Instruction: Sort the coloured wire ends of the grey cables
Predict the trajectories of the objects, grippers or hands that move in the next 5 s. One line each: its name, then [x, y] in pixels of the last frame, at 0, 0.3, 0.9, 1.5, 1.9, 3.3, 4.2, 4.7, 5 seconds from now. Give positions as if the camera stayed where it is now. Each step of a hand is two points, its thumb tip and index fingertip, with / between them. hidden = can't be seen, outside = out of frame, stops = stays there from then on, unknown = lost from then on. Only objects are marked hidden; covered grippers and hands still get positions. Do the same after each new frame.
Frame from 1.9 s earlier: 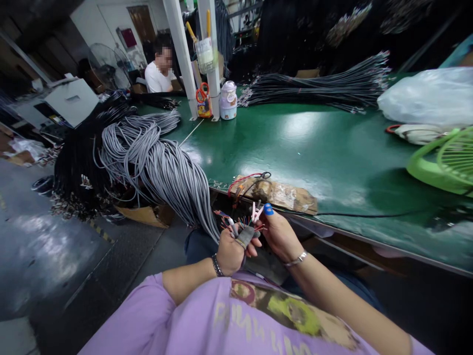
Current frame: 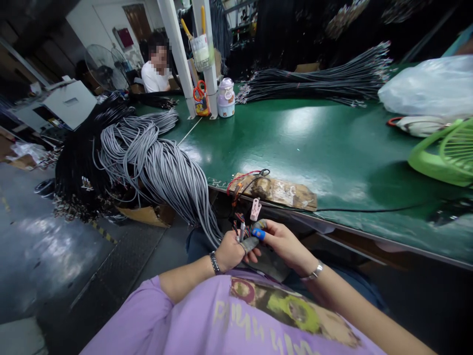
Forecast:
grey cable with coloured wire ends: [242, 233] [234, 228] [230, 225] [237, 220] [236, 224] [236, 227] [233, 231] [237, 222] [239, 223]
left hand: [261, 237]/[257, 246] [252, 231]/[251, 240] [251, 228]/[253, 238] [259, 227]/[259, 236] [257, 229]/[258, 240] [255, 227]/[257, 237] [251, 230]/[252, 239] [257, 225]/[258, 234] [259, 226]/[259, 235]
right hand: [252, 231]/[255, 235] [251, 231]/[256, 235] [265, 211]/[256, 222] [260, 199]/[253, 212] [265, 199]/[251, 212] [266, 199]/[251, 208] [255, 216]/[256, 224] [263, 201]/[248, 215] [261, 199]/[248, 214]

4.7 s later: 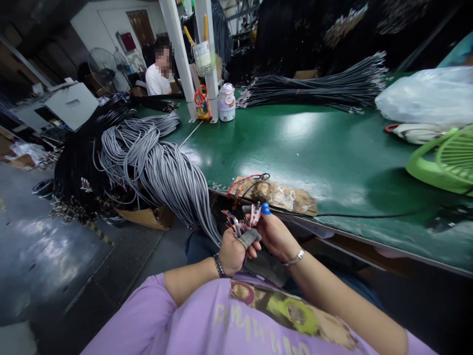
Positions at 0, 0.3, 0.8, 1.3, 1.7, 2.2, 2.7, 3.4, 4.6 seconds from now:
grey cable with coloured wire ends: [237, 226] [240, 227] [237, 232] [243, 241] [249, 250] [217, 242] [244, 252] [235, 245] [231, 240]
left hand: [257, 229]/[258, 238] [259, 230]/[259, 239] [258, 236]/[259, 244] [264, 247]/[262, 254] [264, 263]/[264, 268] [241, 248]/[244, 235] [265, 257]/[274, 251] [254, 246]/[254, 254] [254, 245]/[244, 247]
right hand: [263, 205]/[248, 219] [261, 203]/[248, 218] [267, 212]/[255, 224] [258, 239]/[253, 232] [261, 246]/[259, 244] [256, 273]/[254, 270] [262, 263]/[259, 266] [257, 245]/[256, 242] [244, 241]/[248, 242]

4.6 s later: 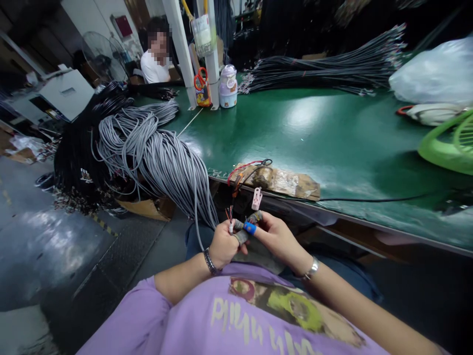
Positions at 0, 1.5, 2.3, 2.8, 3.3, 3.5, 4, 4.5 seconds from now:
grey cable with coloured wire ends: [231, 226] [232, 221] [228, 221] [232, 224] [231, 225] [236, 229] [232, 226] [234, 215]
left hand: [255, 230]/[244, 233] [251, 221]/[243, 228] [246, 218]/[241, 225] [251, 224]/[243, 229] [250, 224]/[244, 230] [255, 232]/[248, 235] [251, 225]/[243, 232] [252, 223]/[252, 228]
right hand: [245, 226]/[249, 227] [250, 220]/[251, 222] [248, 220]/[251, 224] [248, 220]/[250, 223] [249, 221]/[252, 224] [248, 220]/[250, 225] [254, 217]/[256, 222] [264, 196]/[252, 206]

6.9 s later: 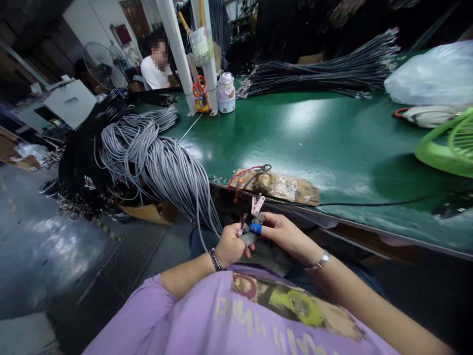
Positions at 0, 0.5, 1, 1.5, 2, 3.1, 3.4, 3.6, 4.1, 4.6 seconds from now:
grey cable with coloured wire ends: [241, 230] [241, 229] [234, 229] [234, 219] [238, 219] [238, 224] [236, 226] [233, 228] [232, 222] [236, 224]
left hand: [259, 235]/[251, 238] [258, 233]/[254, 238] [253, 230]/[247, 237] [251, 222]/[249, 226] [256, 222]/[254, 228] [256, 222]/[252, 228] [255, 225]/[250, 231] [253, 227]/[246, 234] [251, 221]/[245, 229] [254, 220]/[250, 228]
right hand: [250, 228]/[254, 229] [252, 225]/[256, 226] [268, 208]/[266, 212] [260, 194]/[250, 205] [259, 193]/[253, 203] [260, 195]/[252, 204] [268, 195]/[253, 206] [268, 198]/[253, 209] [266, 199]/[257, 210] [260, 195]/[253, 204]

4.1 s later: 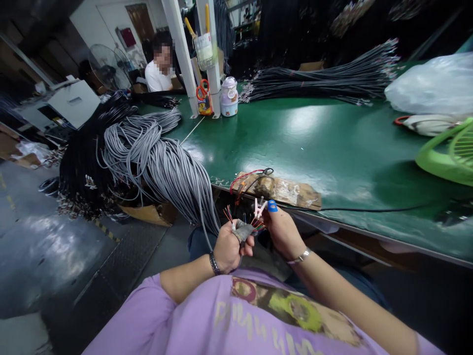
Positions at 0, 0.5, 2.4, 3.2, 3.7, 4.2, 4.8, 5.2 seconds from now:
grey cable with coloured wire ends: [234, 225] [238, 227] [239, 226] [249, 242] [237, 228] [236, 231] [236, 235] [232, 230]
left hand: [253, 224]/[246, 231] [256, 223]/[251, 231] [258, 221]/[253, 228] [271, 248]/[262, 248] [257, 228]/[252, 235] [257, 235]/[253, 241] [255, 236]/[249, 242] [249, 229]/[246, 234]

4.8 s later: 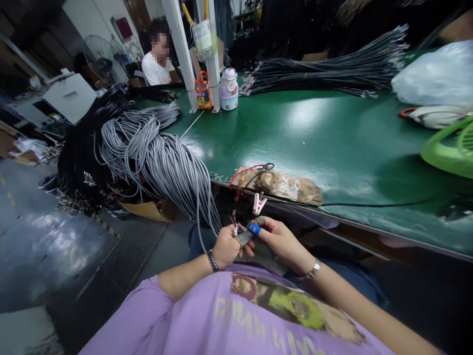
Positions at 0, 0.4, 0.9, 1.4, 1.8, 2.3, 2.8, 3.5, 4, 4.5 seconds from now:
grey cable with coloured wire ends: [236, 231] [232, 226] [229, 224] [232, 228] [237, 231] [232, 226] [234, 216] [236, 218] stops
left hand: [254, 232]/[249, 238] [249, 225]/[245, 230] [245, 220]/[243, 227] [250, 227]/[245, 234] [254, 230]/[249, 238] [252, 228]/[248, 236] [255, 220]/[252, 226] [257, 222]/[254, 228] [258, 222]/[254, 229] [259, 218]/[256, 226]
right hand: [249, 226]/[253, 231] [252, 224]/[255, 228] [254, 228]/[257, 232] [252, 226]/[256, 229] [252, 226]/[256, 231] [263, 213]/[262, 221] [264, 197]/[256, 211] [266, 191]/[255, 205] [263, 196]/[255, 205] [264, 196]/[257, 206]

